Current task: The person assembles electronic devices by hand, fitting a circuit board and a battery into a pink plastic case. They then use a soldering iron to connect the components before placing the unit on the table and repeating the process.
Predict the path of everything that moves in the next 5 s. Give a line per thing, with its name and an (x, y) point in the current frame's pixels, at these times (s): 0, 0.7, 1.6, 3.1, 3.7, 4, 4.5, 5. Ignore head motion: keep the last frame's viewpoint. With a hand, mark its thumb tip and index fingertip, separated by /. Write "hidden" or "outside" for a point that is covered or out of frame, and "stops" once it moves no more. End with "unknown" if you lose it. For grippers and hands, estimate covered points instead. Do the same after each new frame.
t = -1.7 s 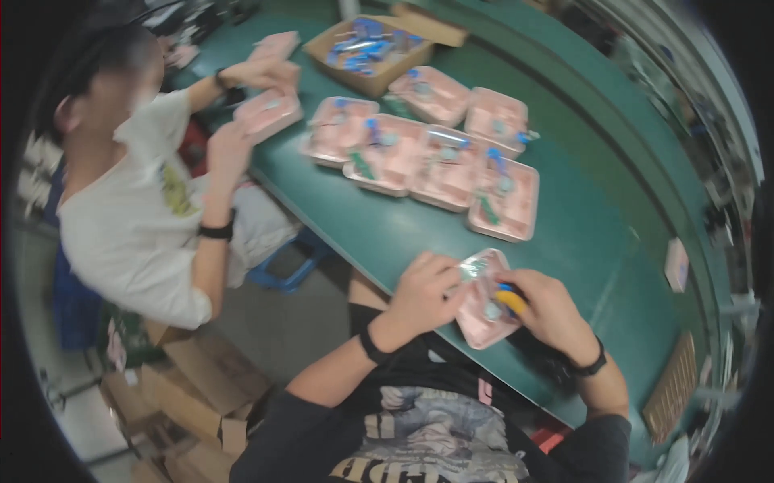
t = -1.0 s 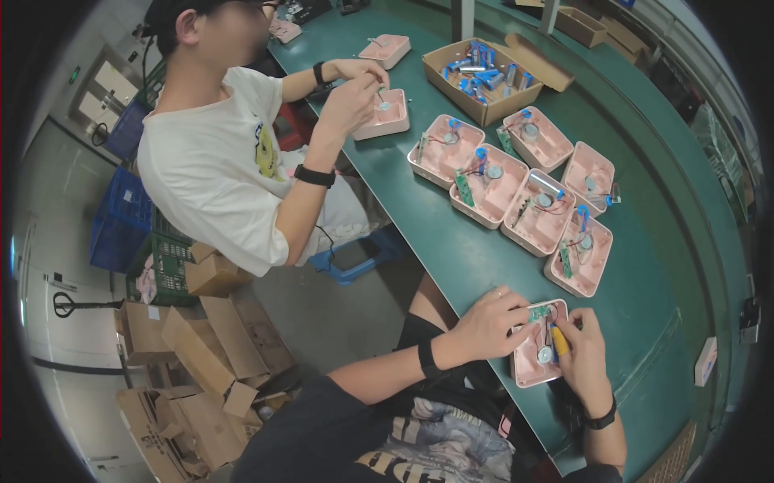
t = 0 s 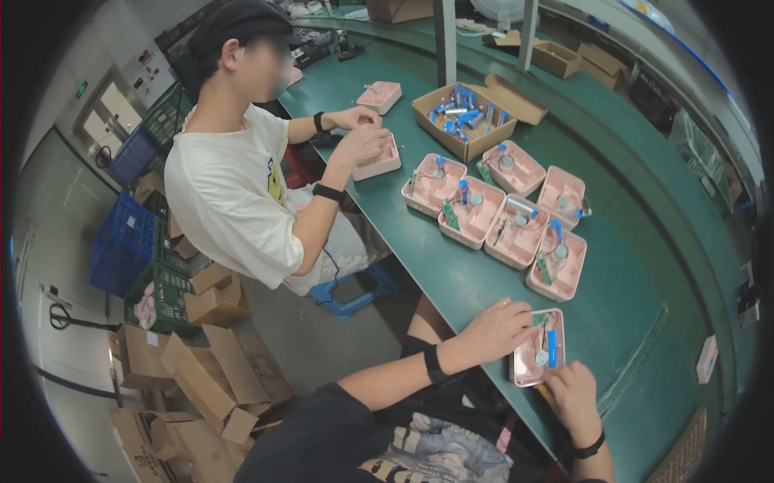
pink plastic case: (538, 348) (621, 314) (655, 256) (666, 281) stops
pink plastic case: (558, 263) (562, 266) (537, 315) (526, 327) (534, 330) (536, 335) (535, 350) (535, 351)
blue cylindrical battery: (551, 348) (630, 323) (663, 262) (669, 286) stops
blue cylindrical battery: (556, 231) (558, 237) (554, 287) (563, 302) (572, 300) stops
green circuit board: (544, 270) (551, 277) (518, 310) (535, 309) (543, 313) (554, 307) (527, 322) (529, 322)
left hand: (528, 333)/(522, 324) (548, 317)/(552, 289) (516, 332)/(509, 316) (518, 307)/(517, 305) (520, 321)/(518, 305) (508, 337)/(515, 304) (514, 337)/(524, 314) (514, 336)/(516, 329)
right hand: (538, 391)/(543, 377) (624, 353)/(626, 344) (648, 279)/(652, 269) (549, 328)/(549, 307) (550, 335)/(553, 321) (564, 327)/(568, 316) (543, 335)/(545, 323) (542, 334)/(543, 325)

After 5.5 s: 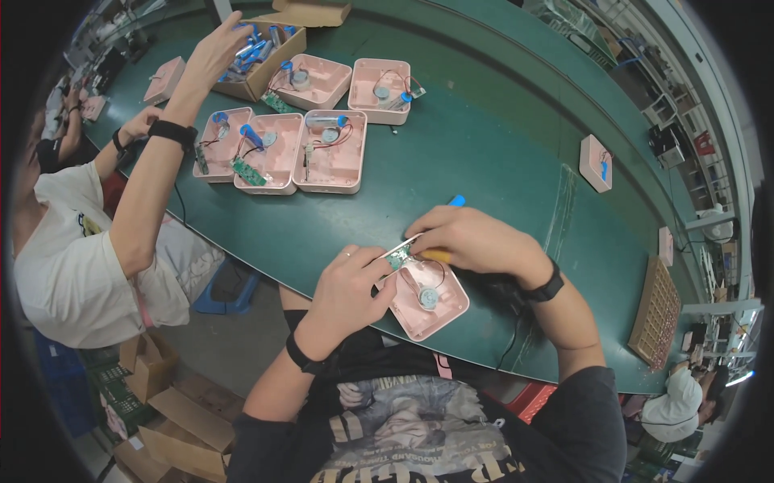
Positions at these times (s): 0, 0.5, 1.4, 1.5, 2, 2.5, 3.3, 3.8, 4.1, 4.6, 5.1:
pink plastic case: (423, 290) (422, 267) (403, 262) (399, 259) (409, 272) (421, 263) (425, 269) (412, 269) (414, 273) (414, 275) (509, 142)
blue cylindrical battery: (456, 203) (456, 203) (456, 203) (456, 203) (456, 203) (456, 203) (433, 203) (419, 247) (420, 246) (436, 259) (521, 150)
green circuit board: (400, 255) (394, 243) (388, 235) (384, 233) (396, 240) (385, 243) (385, 246) (386, 244) (390, 244) (391, 243) hidden
left hand: (391, 277)/(386, 271) (383, 266)/(378, 265) (384, 259)/(379, 259) (380, 256)/(375, 256) (386, 262)/(380, 261) (378, 266)/(376, 264) (378, 265)/(374, 263) (381, 264)/(375, 262) (384, 265)/(379, 262) (391, 256)/(383, 221) (350, 223)/(333, 189)
right hand: (433, 256)/(422, 246) (442, 261)/(432, 235) (472, 248)/(462, 226) (463, 260)/(448, 237) (447, 278)/(441, 270) (456, 261)/(451, 243) (429, 218)/(410, 196) (431, 264)/(418, 238) (424, 253)/(413, 233) (461, 310)/(459, 293) (505, 194)/(512, 178)

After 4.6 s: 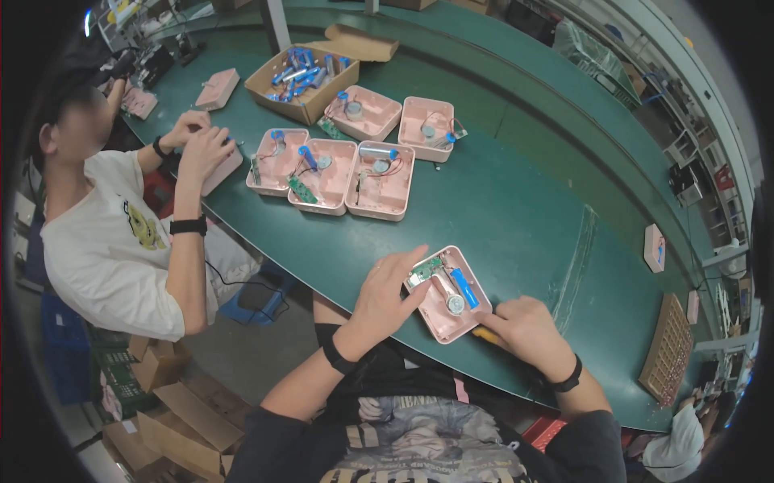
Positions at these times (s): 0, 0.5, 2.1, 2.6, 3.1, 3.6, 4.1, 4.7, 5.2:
pink plastic case: (449, 295) (538, 188) (576, 169) stops
pink plastic case: (380, 180) (387, 190) (434, 281) (424, 286) (424, 279) (450, 316) (449, 318) (443, 317) (440, 306)
blue cylindrical battery: (464, 287) (546, 193) (586, 174) stops
blue cylindrical battery: (379, 153) (384, 160) (492, 232) (473, 252) hidden hidden hidden (478, 249) (474, 252)
green circuit board: (359, 186) (365, 196) (442, 241) (440, 256) (436, 259) (441, 263) (419, 281) (419, 277) (417, 273)
left hand: (424, 283)/(420, 250) (389, 249)/(376, 217) (426, 248)/(436, 227) (427, 249)/(422, 248) (399, 284)/(389, 259) (418, 301)/(423, 274) (425, 303)/(423, 278) (419, 301)/(415, 294) (411, 297)/(409, 292)
right hand: (482, 337)/(483, 321) (530, 234)/(537, 218) (483, 247)/(473, 225) (464, 272)/(456, 256) (459, 274)/(460, 262) (470, 277)/(474, 265) (456, 293)/(454, 279) (450, 292)/(449, 280) (488, 254)/(484, 237)

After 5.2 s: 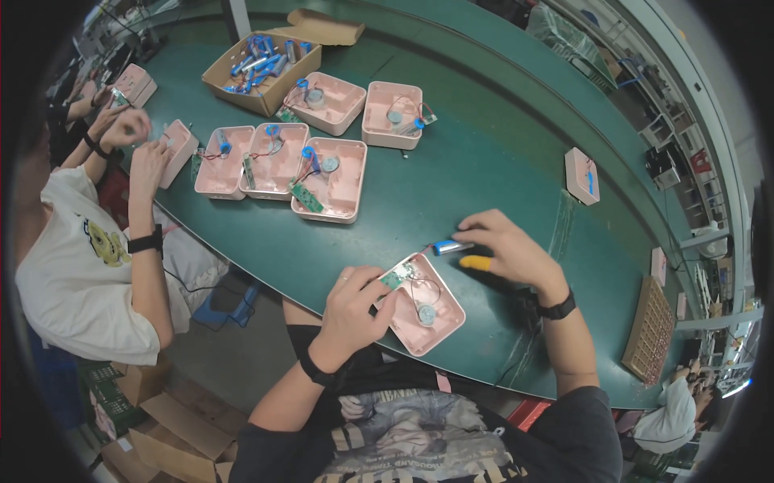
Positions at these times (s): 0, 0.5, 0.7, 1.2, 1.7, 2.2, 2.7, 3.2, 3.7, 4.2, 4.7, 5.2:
pink plastic case: (421, 303) (420, 304) (417, 300) (419, 297) (416, 298) (410, 295) (425, 330) (426, 305) (425, 305) (421, 310) (484, 215) (544, 158)
pink plastic case: (329, 180) (329, 180) (329, 180) (329, 180) (329, 180) (329, 180) (329, 180) (329, 180) (329, 180) (329, 180) (343, 197) (385, 260)
blue cylindrical battery: (452, 245) (449, 253) (443, 254) (449, 255) (417, 249) (417, 249) (407, 264) (432, 276) (421, 276) (435, 285) (502, 221) (549, 163)
blue cylindrical battery: (311, 158) (311, 158) (311, 158) (311, 158) (311, 158) (311, 158) (311, 158) (311, 158) (311, 158) (311, 158) (326, 169) (401, 239)
green circuit board: (397, 277) (393, 274) (392, 272) (388, 270) (383, 265) (383, 262) (401, 290) (390, 271) (396, 269) (397, 273) hidden hidden
green circuit board: (306, 197) (306, 197) (306, 197) (306, 197) (306, 197) (306, 197) (306, 197) (306, 197) (306, 197) (306, 197) (313, 208) (358, 239)
left hand: (390, 296)/(387, 291) (386, 289)/(382, 288) (386, 290)/(382, 289) (382, 288)/(379, 289) (375, 283)/(372, 284) (373, 283)/(370, 282) (388, 301)/(385, 299) (385, 288)/(382, 288) (388, 287)/(385, 286) (390, 285)/(383, 270) (349, 251)/(331, 224) (350, 288)/(347, 262)
right hand: (467, 246)/(463, 229) (449, 269)/(445, 251) (433, 291)/(430, 275) (449, 295)/(439, 281) (446, 294)/(419, 269) (439, 310)/(428, 302) (422, 270)/(401, 253) (444, 298)/(422, 263) (429, 289)/(416, 260) (451, 334)/(449, 307) (503, 255)/(504, 246) (495, 209)/(499, 184)

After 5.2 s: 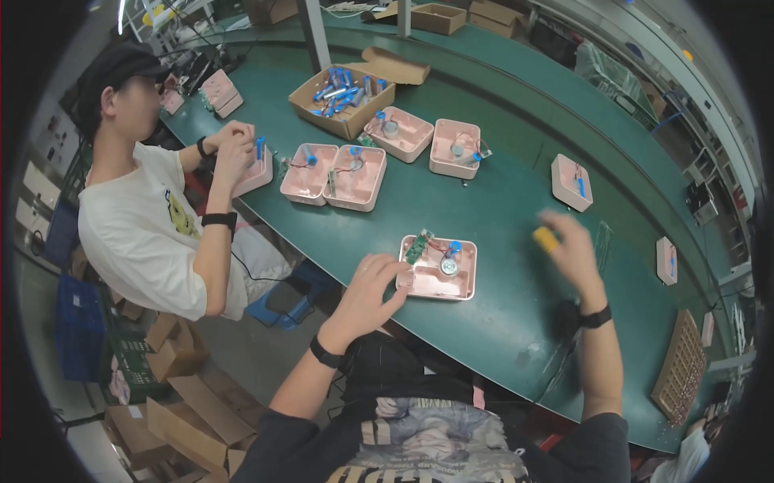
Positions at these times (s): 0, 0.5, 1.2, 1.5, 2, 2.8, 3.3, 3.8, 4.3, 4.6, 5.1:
pink plastic case: (438, 268) (443, 286) (438, 291) (438, 291) (451, 296) (459, 305) (460, 307) (459, 307) (457, 304) (449, 295) (449, 301)
blue cylindrical battery: (453, 250) (471, 251) (485, 247) (490, 246) (499, 243) (499, 243) (499, 243) (499, 243) (479, 262) (480, 249) (459, 245)
green circuit board: (417, 248) (436, 249) (441, 257) (443, 254) (454, 266) (433, 280) (436, 278) (439, 273) (439, 274) (431, 266) (433, 272)
left hand: (404, 292)/(405, 267) (427, 256)/(425, 242) (437, 245)/(434, 242) (437, 255)/(433, 240) (427, 292)/(428, 263) (439, 295)/(438, 269) (440, 295)/(436, 285) (438, 292)/(436, 285) (434, 291)/(431, 285) (426, 287)/(423, 283) (426, 291)/(423, 285)
right hand: (541, 237)/(545, 214) (469, 264)/(464, 242) (469, 270)/(456, 254) (464, 271)/(456, 256) (480, 282)/(477, 269) (465, 285)/(459, 271) (466, 284)/(460, 277) (466, 281)/(460, 278) (478, 276)/(470, 264) (500, 289)/(490, 273) (473, 254)/(462, 235)

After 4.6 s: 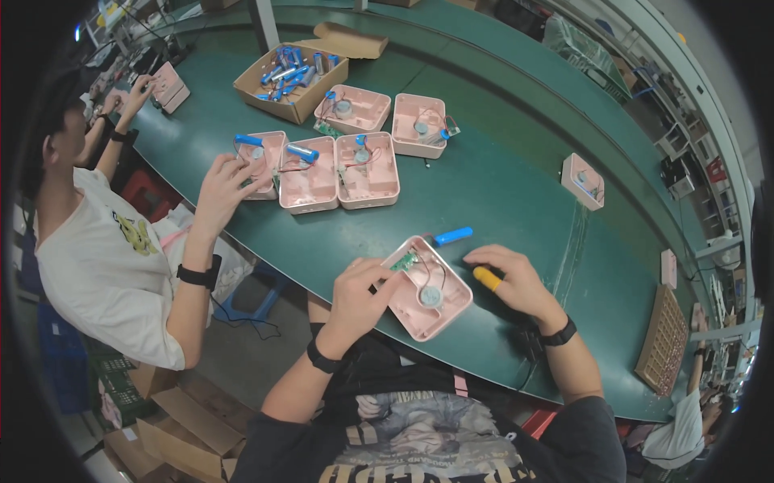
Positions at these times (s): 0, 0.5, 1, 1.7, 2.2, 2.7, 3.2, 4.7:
pink plastic case: (424, 289) (425, 293) (425, 287) (432, 272) (421, 280) (422, 277) (427, 289) (427, 288)
blue cylindrical battery: (453, 235) (432, 235) (424, 235) (424, 235) (424, 235) (424, 235) (423, 235) (424, 268)
right hand: (477, 277)/(465, 261) (447, 242)/(434, 223) (440, 285)/(428, 269) (480, 264)/(465, 246) (445, 285)/(435, 279) (460, 296)/(456, 295) (425, 239)/(413, 224) (440, 277)/(424, 254)

